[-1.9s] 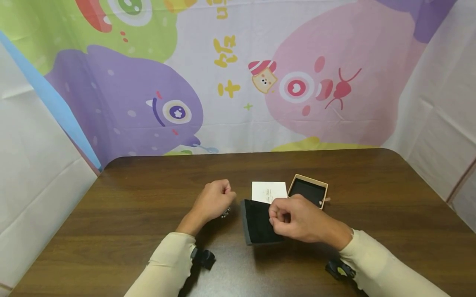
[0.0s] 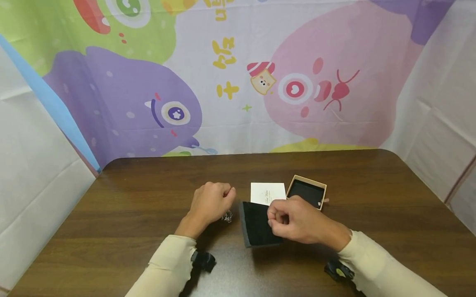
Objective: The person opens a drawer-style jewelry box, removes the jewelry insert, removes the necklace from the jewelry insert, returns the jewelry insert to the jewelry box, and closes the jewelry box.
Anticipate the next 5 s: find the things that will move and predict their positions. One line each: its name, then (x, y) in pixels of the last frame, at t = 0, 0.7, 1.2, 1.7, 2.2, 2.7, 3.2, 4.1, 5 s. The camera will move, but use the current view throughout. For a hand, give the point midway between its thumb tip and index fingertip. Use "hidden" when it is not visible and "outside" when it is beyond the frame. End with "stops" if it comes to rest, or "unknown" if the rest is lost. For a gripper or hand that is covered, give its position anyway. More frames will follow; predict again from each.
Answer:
black foam jewelry insert: (262, 224) (261, 224) (262, 221) (265, 217) (268, 211) (274, 201) (278, 197) (286, 186) (296, 182)
right hand: (270, 220) (269, 220) (271, 218) (272, 214) (276, 209) (282, 201) (286, 197) (294, 189) (301, 185)

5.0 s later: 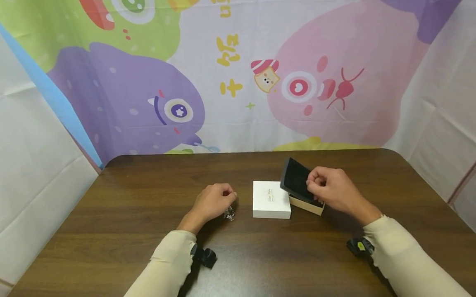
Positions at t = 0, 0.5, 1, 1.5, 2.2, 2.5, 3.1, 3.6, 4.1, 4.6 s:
black foam jewelry insert: (299, 181) (302, 180) (305, 180) (307, 180) (308, 181) (308, 183) (308, 185) stops
right hand: (304, 184) (306, 183) (309, 183) (312, 182) (313, 183) (314, 184) (314, 186) stops

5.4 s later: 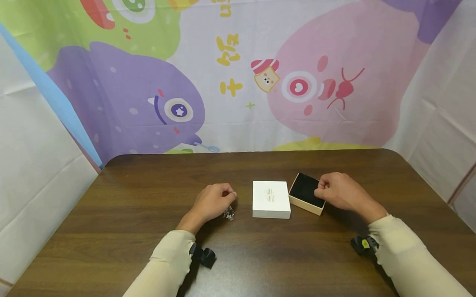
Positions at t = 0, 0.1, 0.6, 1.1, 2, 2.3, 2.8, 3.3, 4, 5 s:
right hand: (314, 191) (314, 191) (314, 191) (314, 192) (314, 192) (312, 191) (310, 190) (307, 188) (305, 192) (316, 181)

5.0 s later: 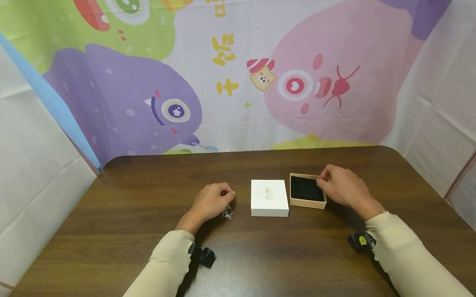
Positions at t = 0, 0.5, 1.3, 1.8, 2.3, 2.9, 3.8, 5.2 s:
left hand: (232, 193) (232, 194) (241, 198) (246, 200) stops
right hand: (314, 179) (318, 182) (318, 183) (317, 182) (317, 182) (315, 184) (313, 188) (312, 189)

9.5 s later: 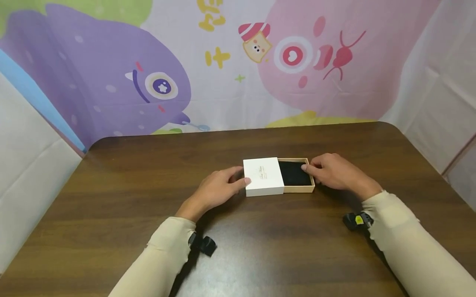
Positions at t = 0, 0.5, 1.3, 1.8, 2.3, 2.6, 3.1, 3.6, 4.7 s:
right hand: (303, 172) (302, 173) (301, 174) (298, 175) (299, 176) (298, 176) (298, 176) (297, 177) (293, 180)

